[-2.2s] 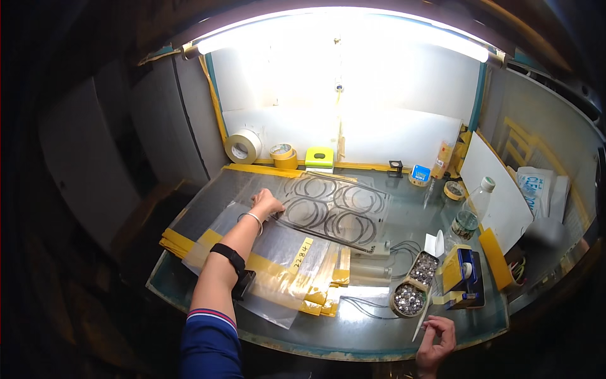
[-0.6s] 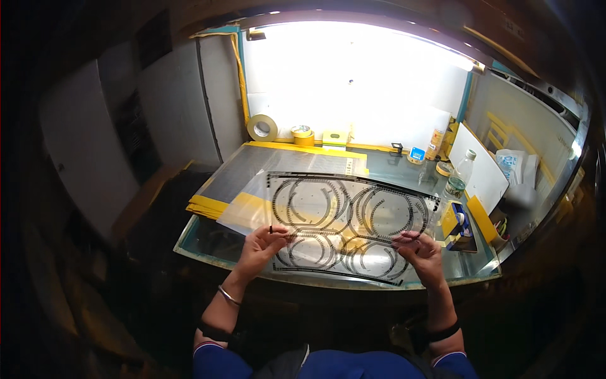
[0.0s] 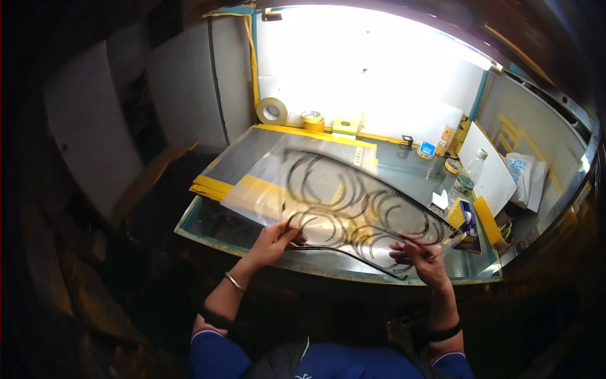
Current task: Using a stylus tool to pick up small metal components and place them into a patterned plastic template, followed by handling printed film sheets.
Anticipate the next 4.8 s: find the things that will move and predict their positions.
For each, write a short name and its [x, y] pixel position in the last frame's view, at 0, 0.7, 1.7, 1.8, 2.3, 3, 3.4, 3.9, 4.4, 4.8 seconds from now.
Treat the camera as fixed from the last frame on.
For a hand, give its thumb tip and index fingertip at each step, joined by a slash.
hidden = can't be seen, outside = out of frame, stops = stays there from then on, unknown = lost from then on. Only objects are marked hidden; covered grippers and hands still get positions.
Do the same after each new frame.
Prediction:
clear film with four ring patterns: [358, 216] [409, 252] [370, 263] [368, 262] [369, 262] [341, 255] [310, 230] [307, 232] [230, 155] [297, 143]
clear plastic sleeve with yellow label: [275, 194] [283, 209] [280, 205] [280, 204] [289, 214] [302, 224] [316, 231] [316, 235] [231, 157] [305, 146]
left hand: [298, 231]/[302, 230] [283, 269]/[285, 262] [279, 256]/[276, 254] [279, 257]/[277, 253] [306, 270]/[306, 265] [324, 267]/[327, 264] [342, 302]/[352, 278] [320, 296]/[340, 283] [158, 190]/[166, 172] [305, 208]/[312, 198]
right hand: [408, 247]/[401, 235] [456, 276]/[450, 266] [416, 282]/[409, 273] [414, 281]/[407, 273] [411, 279]/[405, 270] [381, 299]/[372, 288] [367, 279]/[361, 265] [394, 263]/[390, 256] [387, 247]/[384, 243] [389, 249]/[385, 244]

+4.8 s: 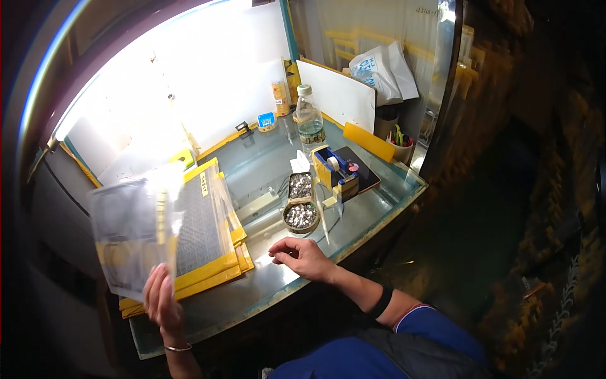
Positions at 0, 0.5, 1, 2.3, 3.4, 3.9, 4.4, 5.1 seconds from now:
clear film with four ring patterns: [135, 232] [173, 250] stops
clear plastic sleeve with yellow label: [137, 234] [176, 251] stops
stack of black-dotted film sheets: hidden hidden [117, 354] [127, 330] [115, 330] [128, 331] [126, 333] [129, 328]
left hand: [170, 290]/[168, 278] [241, 317]/[232, 295] [165, 336]/[166, 332] [155, 365]/[154, 375] [128, 350]/[128, 348] [164, 355]/[167, 352] [155, 359]/[159, 357] [144, 367]/[149, 363]
right hand: [276, 254]/[271, 251] [276, 256]/[272, 253] [302, 231]/[298, 228] [312, 226]/[307, 221] [306, 228]/[302, 222] stops

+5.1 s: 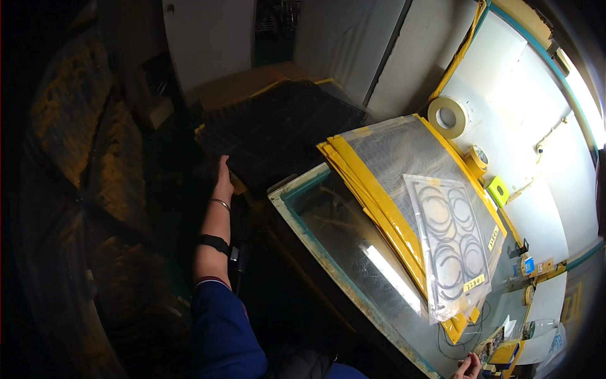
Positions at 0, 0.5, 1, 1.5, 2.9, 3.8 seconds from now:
clear film with four ring patterns: [452, 239] [452, 239] [452, 239] [452, 239] [452, 239] [279, 259]
clear plastic sleeve with yellow label: [453, 244] [453, 244] [453, 244] [453, 244] [453, 244] [280, 264]
stack of black-dotted film sheets: [279, 133] [282, 130] [284, 126] [277, 99] [403, 213] [402, 256]
left hand: [225, 151]/[232, 155] [228, 150]/[233, 154] [242, 156]/[241, 151] [235, 92]/[242, 82] [383, 360]/[397, 358] [248, 247]/[259, 232]
right hand: [470, 358]/[473, 353] [470, 358]/[473, 354] [469, 359]/[471, 355] [465, 359]/[467, 355] [449, 242]/[446, 236] [486, 291]/[483, 288]

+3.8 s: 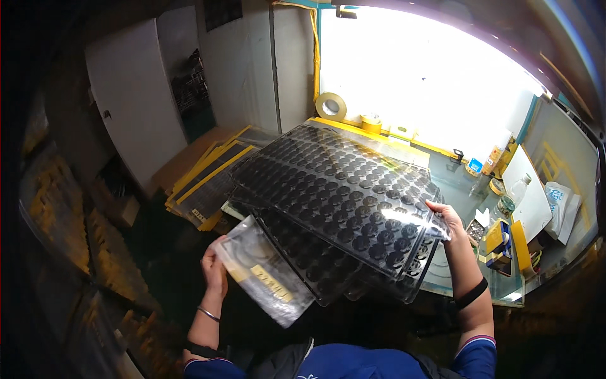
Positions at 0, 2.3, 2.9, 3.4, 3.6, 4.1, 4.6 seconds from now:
clear film with four ring patterns: [260, 267] [223, 199] hidden hidden hidden hidden hidden
clear plastic sleeve with yellow label: [263, 271] [223, 199] hidden hidden hidden hidden hidden
stack of black-dotted film sheets: [336, 213] [346, 215] [346, 214] [368, 206] [363, 203] stops
black-dotted film sheet: [336, 189] [345, 195] [357, 195] [383, 190] [379, 190] [379, 188] [376, 179]
left hand: [222, 247]/[226, 236] [228, 224]/[217, 220] [304, 279]/[318, 257] [375, 287]/[388, 246] [384, 262]/[392, 232] [376, 232]/[381, 224] [355, 208]/[355, 205]
right hand: [426, 200]/[422, 201] [430, 263]/[434, 253] [454, 265]/[454, 260] [449, 265]/[452, 257] [440, 267]/[444, 260] [428, 272]/[431, 266] [394, 279]/[393, 265]

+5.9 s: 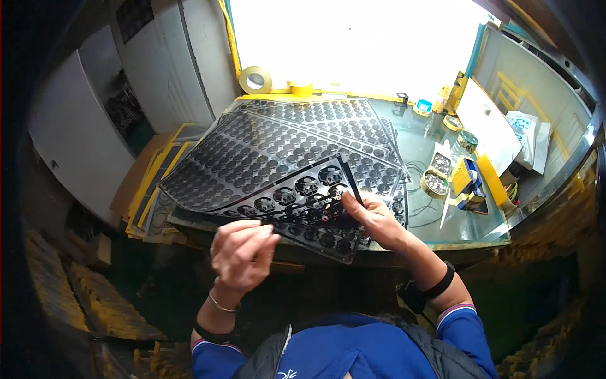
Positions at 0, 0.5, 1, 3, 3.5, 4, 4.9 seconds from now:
black-dotted film sheet: [260, 175] [266, 186] [263, 194] [272, 190] [277, 185] [286, 180] [297, 192]
left hand: [276, 236]/[266, 226] [320, 241]/[316, 229] [328, 279]/[331, 272] [273, 247]/[279, 266] [168, 201]/[178, 203] [176, 199]/[178, 201] [165, 200]/[162, 203]
right hand: [341, 199]/[331, 213] [337, 221]/[322, 229] [371, 186]/[368, 187] [393, 206]/[392, 190] [397, 205]/[398, 191] [396, 205]/[397, 189] [381, 200]/[386, 176]

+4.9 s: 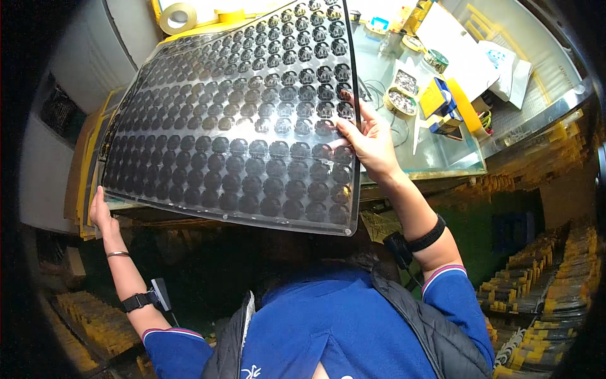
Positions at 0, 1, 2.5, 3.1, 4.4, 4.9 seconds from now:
black-dotted film sheet: [232, 128] [236, 129] [209, 150] [225, 152] [102, 173] [83, 171]
black-dotted film sheet: [236, 58] [236, 58] [236, 58] [236, 58] [236, 58] [231, 85]
left hand: [100, 185]/[100, 188] [98, 187]/[98, 187] [103, 205]/[106, 204] [106, 214]/[105, 221] [122, 225]/[118, 227] [133, 167]/[121, 171]
right hand: [337, 122]/[340, 94] [352, 133]/[370, 118] [362, 203]/[350, 189] [351, 102]/[339, 110] [343, 151]/[341, 140] [292, 209]/[281, 188]

